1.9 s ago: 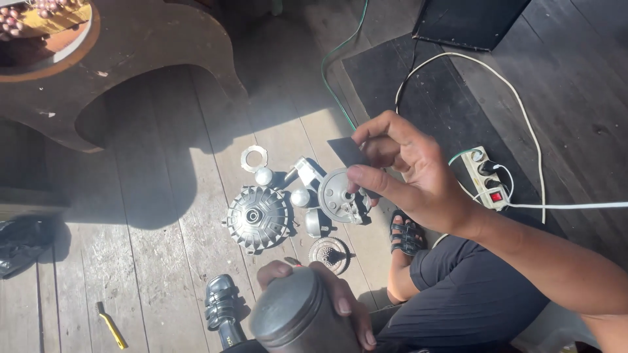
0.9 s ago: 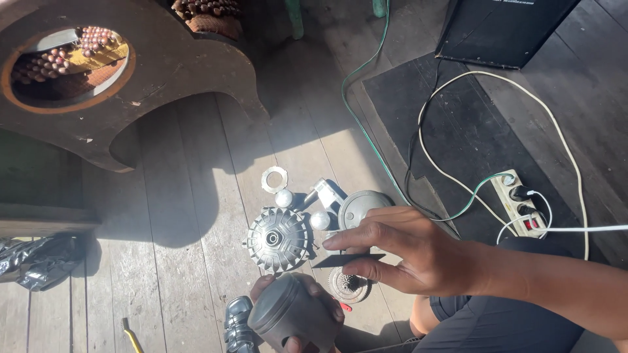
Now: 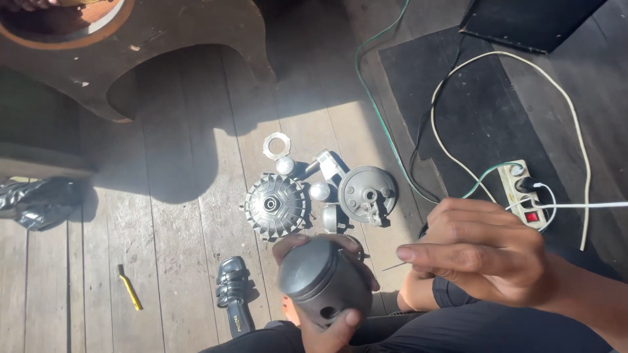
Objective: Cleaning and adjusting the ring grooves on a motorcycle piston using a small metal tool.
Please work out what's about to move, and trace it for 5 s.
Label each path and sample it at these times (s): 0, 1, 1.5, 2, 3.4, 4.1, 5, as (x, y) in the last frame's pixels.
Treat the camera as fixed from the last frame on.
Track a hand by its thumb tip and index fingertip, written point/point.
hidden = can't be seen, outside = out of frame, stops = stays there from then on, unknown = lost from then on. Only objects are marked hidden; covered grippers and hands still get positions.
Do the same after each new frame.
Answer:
grey metal piston: (324, 281) (363, 288) (364, 283) (362, 287) (357, 289) (348, 288) (343, 288)
small thin dark metal blade: (396, 266) (418, 258) (425, 256) (413, 263) (388, 268) stops
left hand: (358, 312)/(303, 237) (380, 330)/(370, 243) (381, 323)/(373, 242) (372, 325)/(372, 245) (371, 321)/(367, 240) (359, 322)/(356, 239) (358, 313)/(341, 238)
right hand: (417, 266)/(406, 256) (456, 271)/(438, 267) (454, 262)/(433, 253) (439, 268)/(422, 261) (416, 275)/(400, 258) stops

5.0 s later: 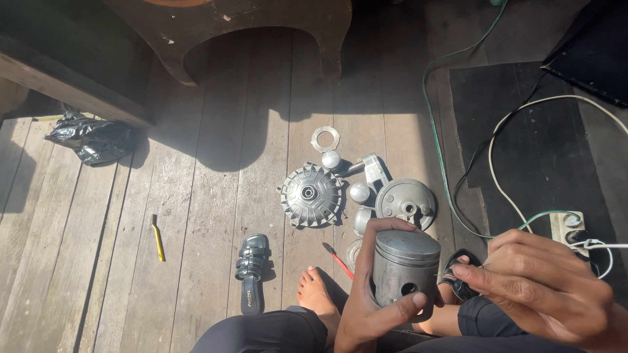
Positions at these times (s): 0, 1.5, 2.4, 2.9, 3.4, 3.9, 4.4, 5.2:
grey metal piston: (405, 273) (436, 275) (432, 274) (438, 267) (433, 277) (433, 291) (432, 292) (450, 299)
small thin dark metal blade: (447, 275) (478, 295) (483, 283) (486, 281) (495, 292) (505, 319) (506, 320) (514, 325)
left hand: (421, 299)/(409, 227) (456, 303)/(439, 217) (457, 295)/(436, 234) (429, 272)/(437, 223) (451, 307)/(436, 236) (463, 317)/(439, 253) (465, 317)/(438, 256) (437, 316)/(450, 256)
right hand: (475, 288)/(464, 265) (501, 306)/(496, 301) (506, 293)/(495, 287) (508, 291)/(502, 285) (514, 297)/(512, 295) (518, 316)/(519, 317) (515, 315)/(514, 314) (516, 326)/(519, 327)

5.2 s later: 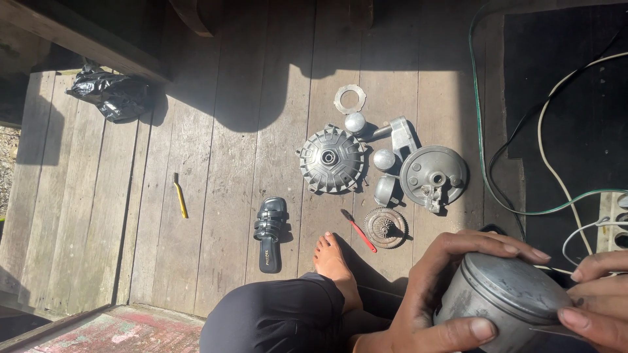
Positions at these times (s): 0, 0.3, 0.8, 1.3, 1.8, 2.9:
grey metal piston: (503, 304) (502, 303) (513, 303) (491, 289) (484, 290) (484, 293)
small thin dark metal blade: (554, 313) (556, 314) (560, 304) (548, 314) (538, 319) hidden
left hand: (486, 323)/(507, 252) (439, 280)/(497, 235) (491, 314)/(494, 252) (530, 341)/(491, 253) (535, 329)/(487, 242) (483, 342)/(484, 243)
right hand: (557, 314)/(563, 317) (569, 318)/(569, 304) (569, 298)/(571, 293) (563, 311)/(559, 308) (554, 322)/(554, 322) unknown

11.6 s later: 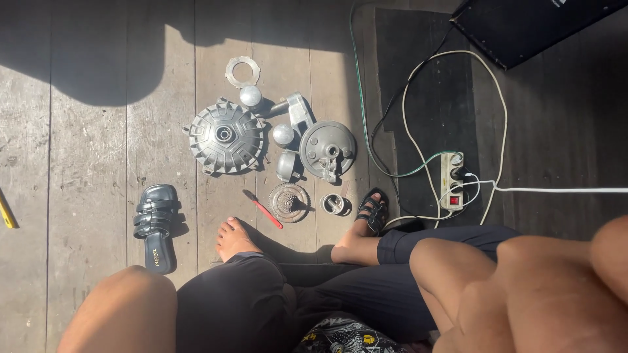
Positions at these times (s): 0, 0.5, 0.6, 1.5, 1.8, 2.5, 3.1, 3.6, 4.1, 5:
grey metal piston: (335, 205) (335, 205) (335, 205) (351, 191) (352, 189) (346, 172) (369, 139) (396, 127) (475, 127) (447, 75)
small thin dark metal blade: hidden hidden hidden hidden hidden hidden (443, 100) (443, 139) (462, 146) (537, 132)

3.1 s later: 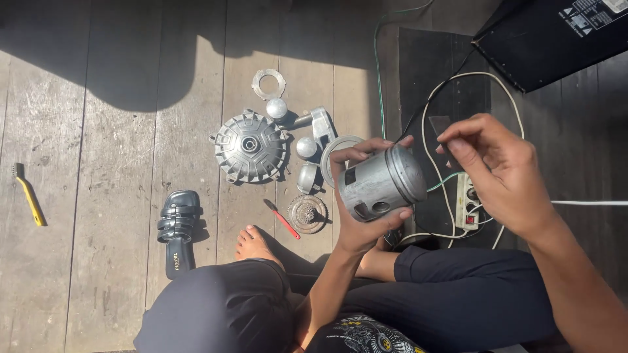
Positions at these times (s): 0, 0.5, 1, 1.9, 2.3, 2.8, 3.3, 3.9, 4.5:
grey metal piston: (381, 183) (402, 243) (458, 241) (435, 203) (420, 209) (407, 214) (403, 214) (384, 222) (383, 226)
small thin dark metal blade: (442, 127) (446, 174) (460, 176) (532, 169) (495, 224) (464, 243) (459, 245) (447, 240) (449, 246)
left hand: (409, 213)/(366, 159) (443, 272)/(381, 220) (486, 318)/(450, 227) (470, 236)/(428, 143) (454, 266)/(417, 155) (402, 228)/(376, 144) (402, 227)/(407, 150) (395, 243)/(394, 176) (399, 254)/(399, 186)
right hand: (452, 147)/(444, 142) (468, 276)/(438, 204) (500, 274)/(462, 201) (527, 187)/(549, 179) (509, 230)/(516, 217) (494, 252)/(487, 252) (489, 277)/(474, 262) (484, 259)/(456, 254) (469, 262)/(462, 251)

